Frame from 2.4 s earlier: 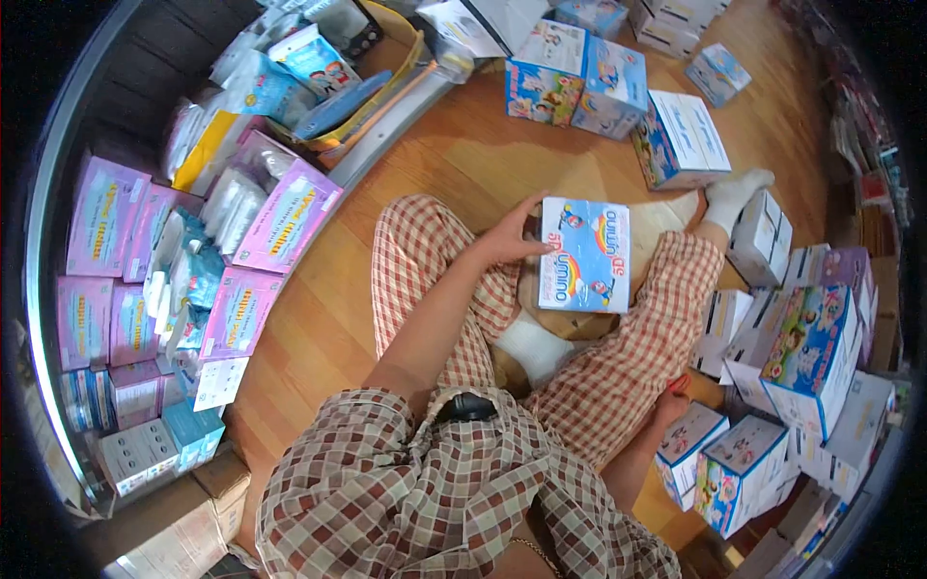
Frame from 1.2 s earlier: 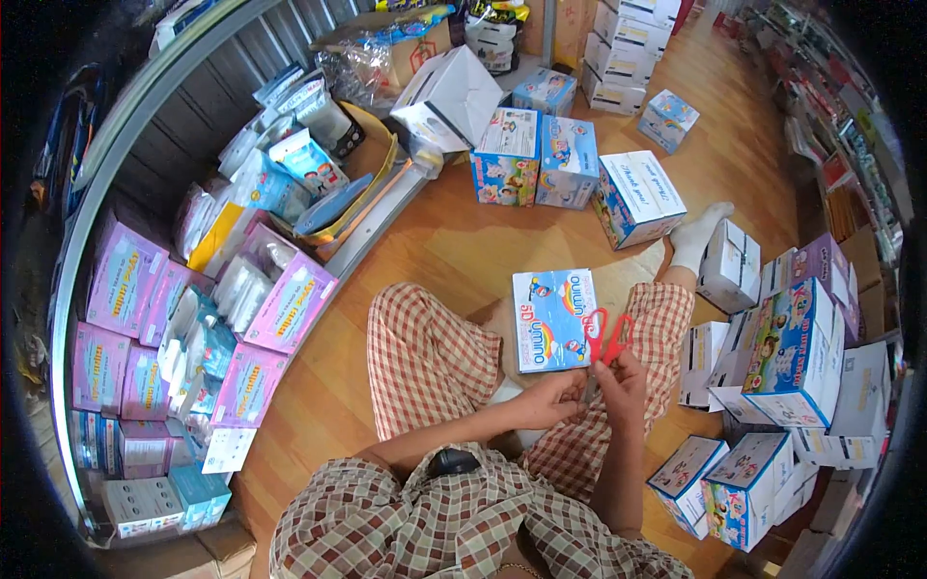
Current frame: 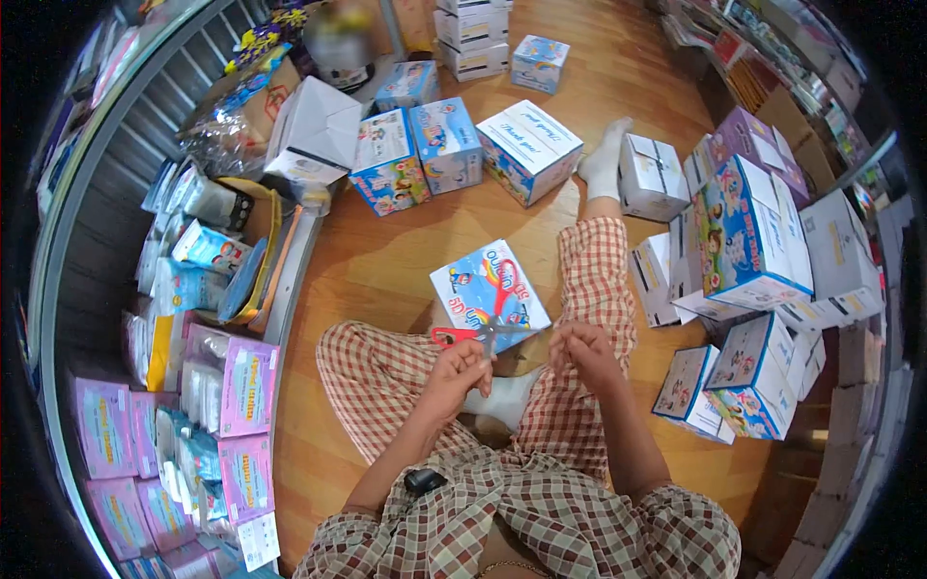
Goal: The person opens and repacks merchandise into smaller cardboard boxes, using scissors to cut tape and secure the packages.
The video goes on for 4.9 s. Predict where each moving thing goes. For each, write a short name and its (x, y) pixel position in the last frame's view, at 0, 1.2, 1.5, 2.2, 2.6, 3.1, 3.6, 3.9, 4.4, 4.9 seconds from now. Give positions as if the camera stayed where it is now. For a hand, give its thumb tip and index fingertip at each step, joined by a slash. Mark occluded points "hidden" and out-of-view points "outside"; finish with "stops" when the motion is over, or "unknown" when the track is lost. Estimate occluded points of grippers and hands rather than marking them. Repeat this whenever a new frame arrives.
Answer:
blue and white Oumino cardboard box: (488, 295) (486, 305) (483, 308) (485, 304) (487, 303) (484, 302) (488, 302) (491, 300) (454, 277) (449, 286)
red-handled scissors: (490, 321) (536, 275) (509, 264) (495, 248) (484, 246) (495, 281) (525, 332) (543, 343) (560, 325) (509, 252)
left hand: (488, 360)/(493, 358) (476, 359)/(485, 330) (457, 356)/(465, 326) (480, 361)/(477, 315) (494, 356)/(482, 313) (493, 355)/(470, 312) (494, 356)/(471, 313) (482, 356)/(475, 299) (476, 324)/(452, 276) (478, 325)/(445, 290)
right hand: (558, 342)/(552, 349) (543, 278)/(547, 274) (509, 268)/(516, 263) (501, 257)/(505, 255) (491, 259)/(496, 257) (503, 290)/(507, 292) (534, 344)/(542, 344) (548, 356)/(558, 355) (558, 339)/(562, 336) (513, 262)/(519, 262)

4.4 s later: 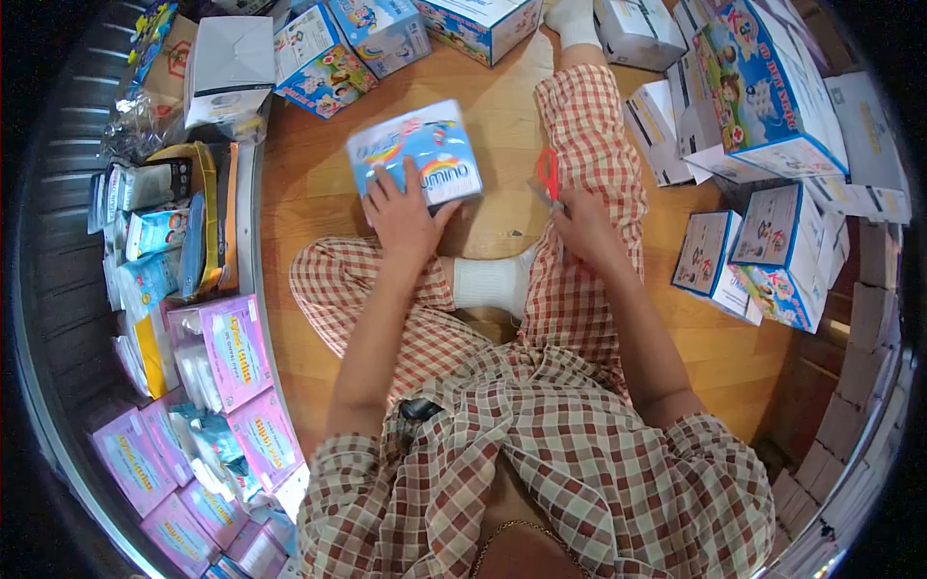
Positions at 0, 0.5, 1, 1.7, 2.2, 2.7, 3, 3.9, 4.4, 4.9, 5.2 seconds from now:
blue and white Oumino cardboard box: (416, 159) (411, 171) (408, 171) (414, 175) (416, 175) (411, 164) (423, 156) (393, 148) (382, 147) stops
red-handled scissors: (552, 193) (470, 116) (452, 109) (459, 126) (490, 180) (549, 157) (554, 182) (475, 108) (416, 82) stops
left hand: (452, 207)/(410, 159) (454, 208)/(406, 176) (453, 209)/(411, 172) (458, 213)/(416, 174) (457, 212)/(416, 172) (421, 143)/(378, 143) (392, 139)/(367, 108) (419, 181)/(382, 126) (427, 176)/(408, 132) stops
right hand: (552, 210)/(557, 205) (481, 126)/(489, 126) (472, 121)/(476, 122) (479, 134)/(482, 134) (511, 182)/(510, 186) (548, 174)/(556, 173) (544, 197)/(543, 197) (484, 121)/(494, 124) (447, 94)/(451, 97) (441, 92)/(448, 94) (435, 94)/(447, 95)

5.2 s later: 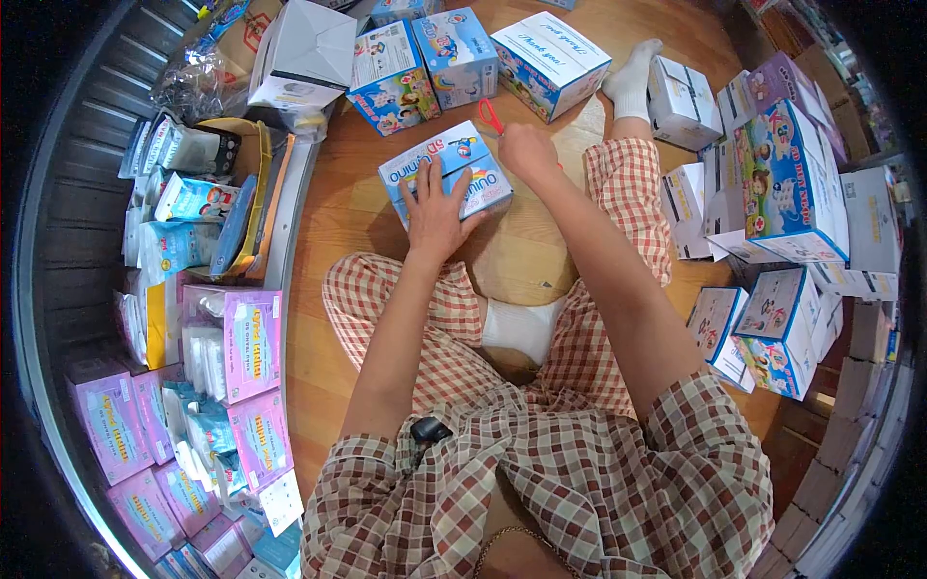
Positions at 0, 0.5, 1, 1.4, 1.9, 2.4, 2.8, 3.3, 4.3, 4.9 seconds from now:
blue and white Oumino cardboard box: (445, 177) (446, 178) (450, 180) (450, 183) (448, 183) (454, 182) (476, 209) (490, 212) (522, 219) (511, 214)
red-handled scissors: (497, 124) (499, 147) (506, 155) (502, 164) (501, 190) (561, 198) (546, 246) (546, 246) hidden hidden
left hand: (481, 213)/(470, 171) (483, 213)/(464, 171) (486, 218)/(450, 176) (490, 221)/(452, 180) (486, 219)/(449, 177) (483, 217)/(451, 174) (476, 245)/(477, 229) (479, 292)/(472, 258) (496, 296)/(509, 277) (510, 300)/(515, 276)
right hand: (502, 139)/(512, 143) (512, 158)/(512, 160) (517, 166)/(518, 167) (522, 178)/(524, 177) (530, 193)/(534, 193) (567, 202)/(576, 204) (545, 200)/(564, 175) (541, 161)/(544, 152) (528, 246)/(518, 229) (528, 255)/(508, 171)

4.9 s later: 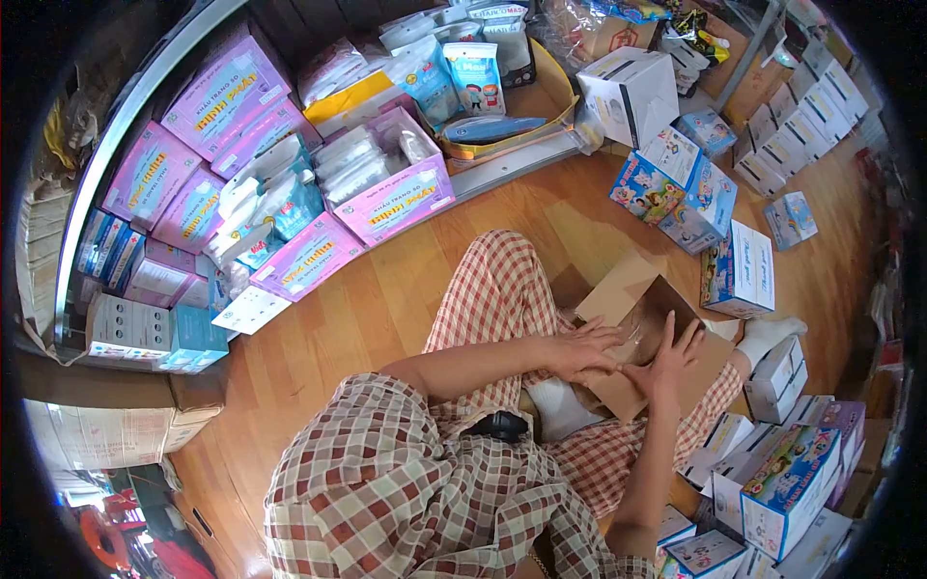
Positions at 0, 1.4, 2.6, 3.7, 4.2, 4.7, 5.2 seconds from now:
bunch of blue children's mask packets: (450, 81) (453, 81) (623, 85) (670, 340) (689, 345) (683, 355) (721, 391)
left hand: (588, 383)/(608, 373) (422, 70)/(408, 47) (560, 41)/(569, 30) (664, 302)/(676, 302) (672, 316)/(686, 311) (650, 325)/(665, 316) (632, 293)/(628, 279)
right hand: (626, 369)/(674, 312) (652, 340)/(684, 306) (671, 329)/(683, 324) (653, 353)/(658, 359) (645, 348)/(668, 335) (657, 359)/(670, 354) (685, 383)/(699, 378)

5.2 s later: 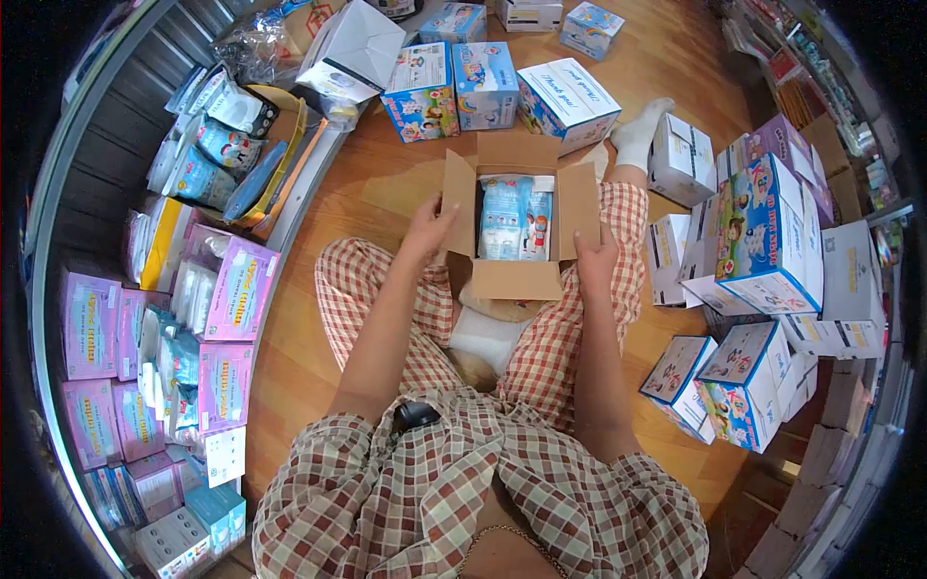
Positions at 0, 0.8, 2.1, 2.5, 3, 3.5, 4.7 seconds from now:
blue and white Oumino cardboard box: (517, 220) (518, 239) stops
left hand: (456, 204)/(450, 195) (510, 236)/(507, 203) (499, 285)/(493, 243) (500, 274)/(500, 250) (497, 308)/(509, 263) (511, 280)/(517, 247) (507, 254)/(506, 230)
right hand: (577, 235)/(590, 219) (581, 252)/(588, 237) (540, 262)/(549, 233) (533, 290)/(549, 236) (543, 304)/(551, 243) (531, 277)/(526, 238) (532, 289)/(534, 249)

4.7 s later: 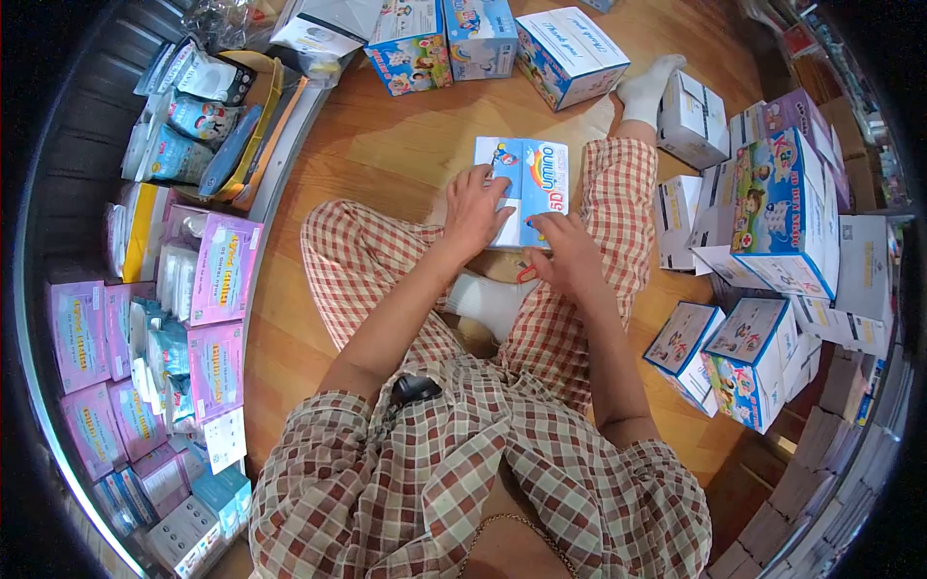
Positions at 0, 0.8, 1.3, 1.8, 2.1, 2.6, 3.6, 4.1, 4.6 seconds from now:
blue and white Oumino cardboard box: (521, 194) (514, 219) (516, 220) (518, 217) (517, 221) (515, 225) stops
left hand: (507, 213)/(505, 187) (488, 195)/(474, 166) (517, 201)/(494, 148) (529, 184)/(510, 143) (522, 186)/(502, 154) (515, 186)/(497, 173) (505, 175)/(502, 156) (504, 171)/(503, 153) (502, 178)/(516, 148)
right hand: (535, 252)/(537, 208) (498, 201)/(515, 158) (528, 182)/(526, 140) (548, 173)/(532, 141) (559, 175)/(533, 155) (569, 182)/(537, 164) (572, 245)/(545, 169) (567, 238)/(550, 174) (556, 224)/(544, 181)

